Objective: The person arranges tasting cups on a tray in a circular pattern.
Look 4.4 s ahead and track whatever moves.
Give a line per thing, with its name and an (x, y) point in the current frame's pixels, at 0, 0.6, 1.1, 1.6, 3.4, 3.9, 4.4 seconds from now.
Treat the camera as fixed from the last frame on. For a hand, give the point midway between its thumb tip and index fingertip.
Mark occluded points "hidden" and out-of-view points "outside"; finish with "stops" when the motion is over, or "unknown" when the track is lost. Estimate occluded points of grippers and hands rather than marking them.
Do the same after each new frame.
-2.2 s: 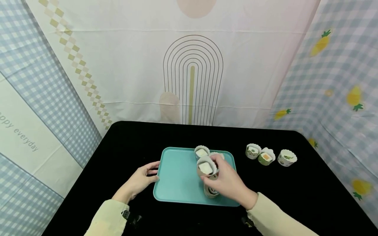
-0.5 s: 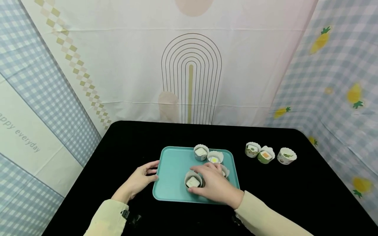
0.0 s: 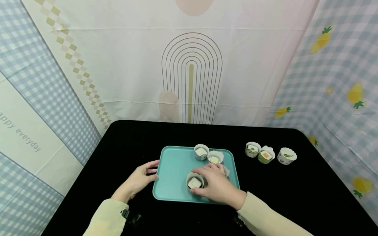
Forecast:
right hand: (192, 181) (208, 168) (235, 161) (262, 158) unknown

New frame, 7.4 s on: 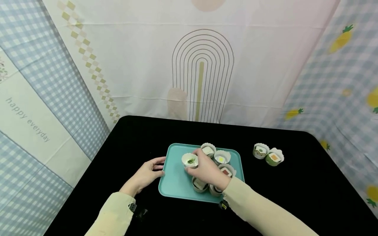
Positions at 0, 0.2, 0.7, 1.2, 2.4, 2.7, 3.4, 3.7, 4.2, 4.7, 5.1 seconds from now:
white paper cup with green leaf topping: (190, 162) (190, 165) (189, 167) (188, 171) stops
right hand: (190, 161) (191, 160) (190, 163) (187, 167) (256, 144) (273, 143) unknown

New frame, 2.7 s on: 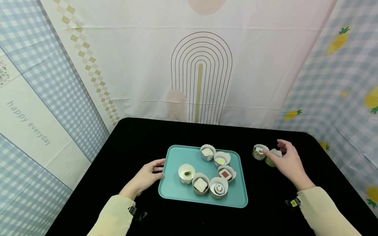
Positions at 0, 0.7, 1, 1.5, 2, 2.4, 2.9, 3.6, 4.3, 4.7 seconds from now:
green paper cup with orange square topping: (273, 158) (274, 157) (274, 157) (275, 157) (275, 157) (275, 158) (276, 159) (276, 154) (236, 154) (213, 160)

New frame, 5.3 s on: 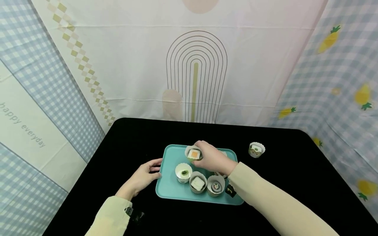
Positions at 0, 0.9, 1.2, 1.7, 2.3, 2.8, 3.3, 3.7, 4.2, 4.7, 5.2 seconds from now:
green paper cup with orange square topping: (194, 154) (190, 158) (191, 160) (191, 160) (188, 161) stops
right hand: (193, 155) (191, 158) (193, 156) (194, 158) (193, 160) (202, 147) (249, 133) (263, 140) (257, 149) stops

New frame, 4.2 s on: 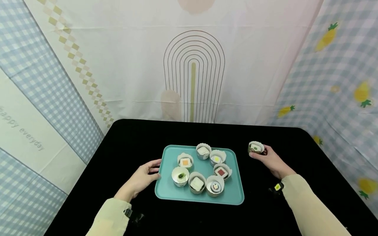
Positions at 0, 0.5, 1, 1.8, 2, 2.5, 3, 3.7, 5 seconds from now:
patterned paper cup with green dot topping: (256, 148) (255, 149) (255, 150) (255, 151) (255, 151) (255, 151) (260, 149) (241, 142) (189, 142)
right hand: (256, 148) (255, 150) (255, 149) (254, 151) (255, 151) (254, 151) (259, 149) (238, 141) (188, 142)

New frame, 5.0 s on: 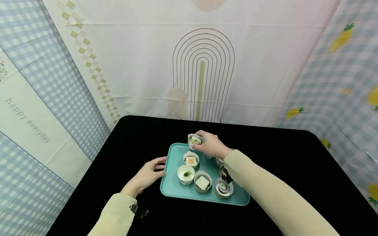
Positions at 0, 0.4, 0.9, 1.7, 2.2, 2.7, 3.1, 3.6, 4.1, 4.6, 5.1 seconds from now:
patterned paper cup with green dot topping: (195, 141) (195, 143) (194, 148) (196, 151) stops
right hand: (194, 140) (195, 143) (195, 143) (198, 147) (210, 145) (233, 162) (236, 185) (234, 194) (229, 193) (230, 192) (238, 183)

